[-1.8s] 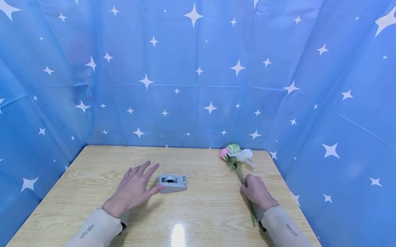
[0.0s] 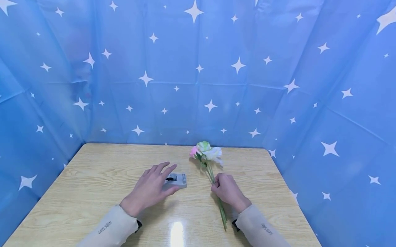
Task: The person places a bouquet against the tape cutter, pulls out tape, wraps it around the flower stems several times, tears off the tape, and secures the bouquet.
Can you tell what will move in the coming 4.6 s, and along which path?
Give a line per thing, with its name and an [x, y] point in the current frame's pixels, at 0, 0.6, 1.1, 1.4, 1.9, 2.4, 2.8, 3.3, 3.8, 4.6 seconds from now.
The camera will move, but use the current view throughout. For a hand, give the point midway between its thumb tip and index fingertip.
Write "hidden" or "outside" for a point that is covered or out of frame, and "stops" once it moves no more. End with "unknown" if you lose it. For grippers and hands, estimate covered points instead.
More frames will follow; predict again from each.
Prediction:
bouquet of artificial flowers: [210, 170] [200, 172] [195, 175] [193, 175] [192, 174] [195, 166] stops
left hand: [182, 176] [189, 177] [192, 179] [192, 180] [190, 179] [185, 176] [180, 176] [175, 179] stops
right hand: [221, 187] [212, 189] [206, 189] [204, 189] [200, 185] [201, 183] [201, 179] [191, 175] [183, 176] [182, 178]

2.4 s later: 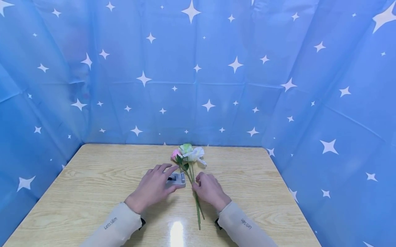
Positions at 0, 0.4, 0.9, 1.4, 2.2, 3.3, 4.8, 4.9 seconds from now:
left hand: [184, 176] [179, 176] [173, 179] stops
right hand: [199, 183] [200, 178] [189, 175] [182, 175] [181, 178] [182, 177] stops

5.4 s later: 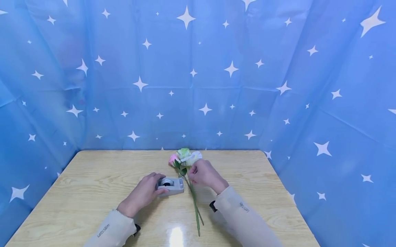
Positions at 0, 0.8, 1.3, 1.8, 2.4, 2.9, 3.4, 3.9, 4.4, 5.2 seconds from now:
bouquet of artificial flowers: [187, 177] [187, 177] [187, 177] [187, 177] [187, 177] [188, 177] [188, 179] [189, 180] [195, 181] [199, 180]
strip of clear tape: [183, 179] [196, 178] [193, 180] [192, 179] hidden hidden hidden hidden hidden hidden
left hand: [172, 184] [172, 184] [171, 184] [171, 183] [178, 187] [201, 204] [199, 203] [198, 204] [196, 205] [200, 194]
right hand: [199, 179] [210, 177] [208, 182] [205, 178] stops

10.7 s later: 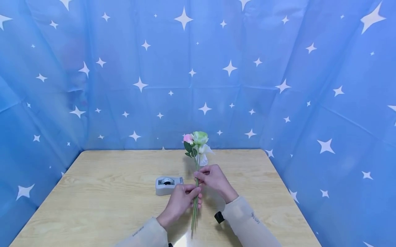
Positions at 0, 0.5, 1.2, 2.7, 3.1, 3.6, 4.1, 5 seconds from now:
left hand: [207, 190] [205, 192] [204, 193] [179, 182] [179, 183] [178, 184] [197, 190] [206, 195]

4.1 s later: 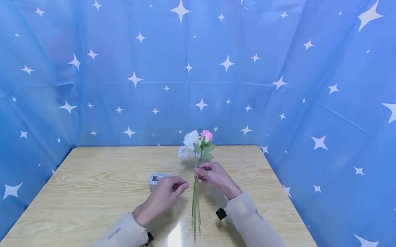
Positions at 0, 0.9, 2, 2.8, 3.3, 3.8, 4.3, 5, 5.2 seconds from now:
left hand: [193, 186] [203, 191] [203, 194] [202, 193] [201, 189] [202, 190] [202, 191] [199, 192] [199, 193]
right hand: [200, 172] [197, 172] [199, 166] [197, 164] stops

